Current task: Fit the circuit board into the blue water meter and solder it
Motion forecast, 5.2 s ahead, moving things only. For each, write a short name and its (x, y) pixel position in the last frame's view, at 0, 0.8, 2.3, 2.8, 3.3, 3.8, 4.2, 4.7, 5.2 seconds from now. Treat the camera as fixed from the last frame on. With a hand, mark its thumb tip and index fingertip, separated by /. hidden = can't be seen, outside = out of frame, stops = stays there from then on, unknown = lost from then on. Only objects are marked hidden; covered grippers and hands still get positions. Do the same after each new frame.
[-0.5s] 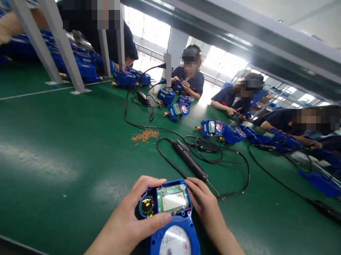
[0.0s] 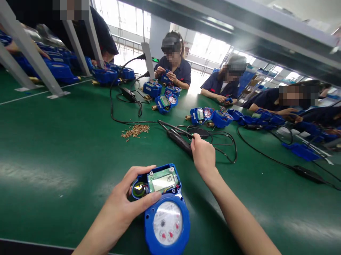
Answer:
blue water meter with circuit board: (164, 207) (165, 202) (167, 207) (166, 193) (166, 190) (166, 199) (165, 199) (165, 185) (164, 184)
black corded electric screwdriver: (183, 144) (188, 148) (195, 150) (172, 98) (161, 96) (216, 77) (217, 81) (166, 99) (167, 96)
left hand: (160, 187)/(155, 169) (159, 188)/(153, 172) (161, 188)/(158, 169) (161, 193)/(160, 168) (161, 194)/(161, 168) (160, 189)/(158, 168) (160, 190)/(159, 169) (162, 196)/(160, 170) (162, 189)/(160, 169)
right hand: (193, 142)/(192, 137) (180, 148)/(180, 143) (183, 139)/(190, 135) (181, 81)/(162, 88) (163, 80)/(149, 85) (262, 22)/(183, 60) (254, 49)/(181, 72) (170, 88)/(152, 91) (173, 82)/(154, 86)

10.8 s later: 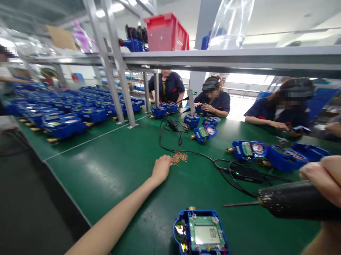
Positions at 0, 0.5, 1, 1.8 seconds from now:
blue water meter with circuit board: (202, 237) (202, 237) (202, 237) outside
black corded electric screwdriver: hidden hidden (335, 180) (252, 163)
left hand: (176, 163)/(174, 159) (176, 155)/(175, 153) (197, 210)/(189, 214) outside/(182, 201)

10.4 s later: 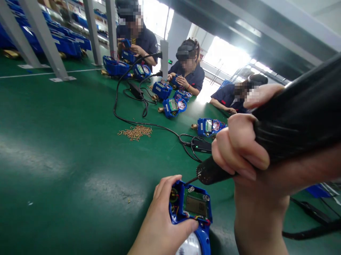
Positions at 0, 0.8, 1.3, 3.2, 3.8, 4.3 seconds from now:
blue water meter with circuit board: (191, 223) (183, 236) (183, 236) (186, 228) (187, 231) (185, 238)
black corded electric screwdriver: (277, 127) (204, 162) (209, 180) (209, 177) stops
left hand: (189, 220)/(182, 178) (153, 212)/(155, 189) (140, 161)/(143, 152) (187, 221)/(207, 217) (190, 218)/(212, 222) (198, 221)/(214, 220)

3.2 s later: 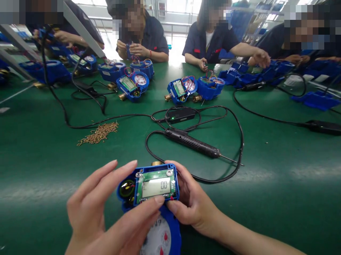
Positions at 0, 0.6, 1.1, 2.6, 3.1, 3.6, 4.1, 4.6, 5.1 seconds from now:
blue water meter with circuit board: (155, 209) (157, 212) (153, 220) (152, 218) outside outside outside outside outside
left hand: (146, 206)/(160, 196) (150, 201)/(173, 196) (157, 201)/(175, 193) (130, 231)/(129, 195) outside outside outside outside outside
right hand: (167, 207)/(165, 164) (167, 206)/(166, 164) (165, 206)/(164, 163) (127, 226)/(159, 172) outside/(4, 199) outside outside outside outside

